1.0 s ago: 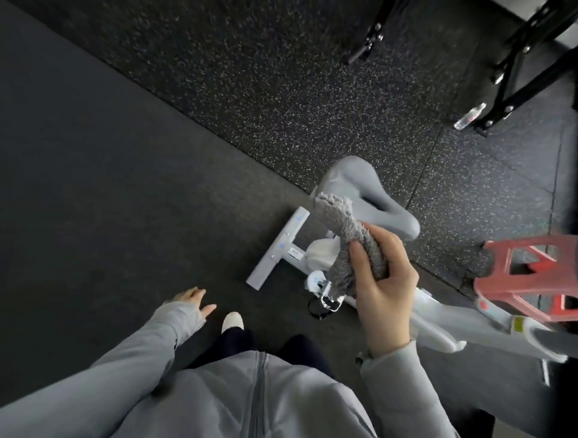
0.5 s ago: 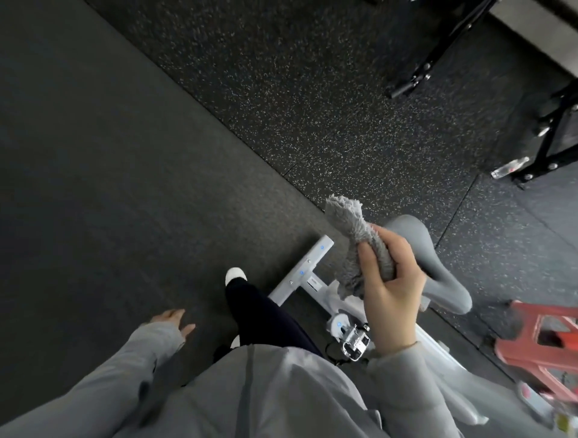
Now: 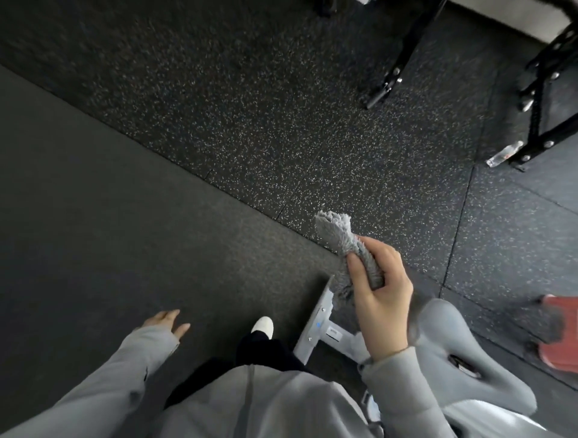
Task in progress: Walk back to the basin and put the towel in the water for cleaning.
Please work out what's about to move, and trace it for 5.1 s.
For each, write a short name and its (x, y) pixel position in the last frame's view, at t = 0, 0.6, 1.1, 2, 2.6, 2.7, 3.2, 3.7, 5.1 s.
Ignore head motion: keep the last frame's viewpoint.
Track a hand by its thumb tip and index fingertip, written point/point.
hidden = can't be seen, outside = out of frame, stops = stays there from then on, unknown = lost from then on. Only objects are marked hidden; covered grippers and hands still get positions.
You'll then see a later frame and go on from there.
gray towel: (349, 252) (378, 132) (450, 114) outside outside outside outside outside outside
left hand: (188, 321)/(179, 306) (245, 186)/(243, 178) (311, 152)/(311, 147) (488, 147)/(486, 145) outside/(574, 174) outside outside outside outside
right hand: (349, 256)/(353, 240) (377, 143)/(386, 124) (445, 126)/(459, 109) outside outside outside outside outside outside

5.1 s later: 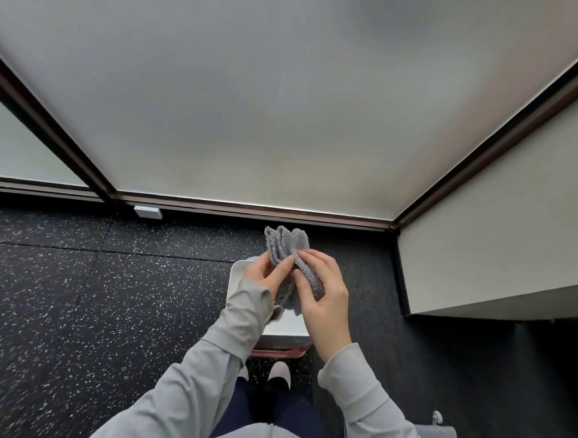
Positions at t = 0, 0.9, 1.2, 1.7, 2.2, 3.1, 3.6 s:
gray towel: (291, 265) (295, 286) (287, 293) (280, 298) (276, 298) (273, 297) (272, 296)
left hand: (293, 257)/(296, 261) (272, 297)/(274, 275) (270, 301)/(269, 281) (268, 302)/(265, 287) (274, 304)/(267, 303) (270, 303)/(265, 303) (269, 304)/(259, 287)
right hand: (296, 271)/(295, 254) (313, 277)/(307, 271) (301, 287)/(297, 283) (293, 294)/(291, 292) (278, 285)/(275, 280) (273, 278)/(271, 276) (275, 278)/(274, 269)

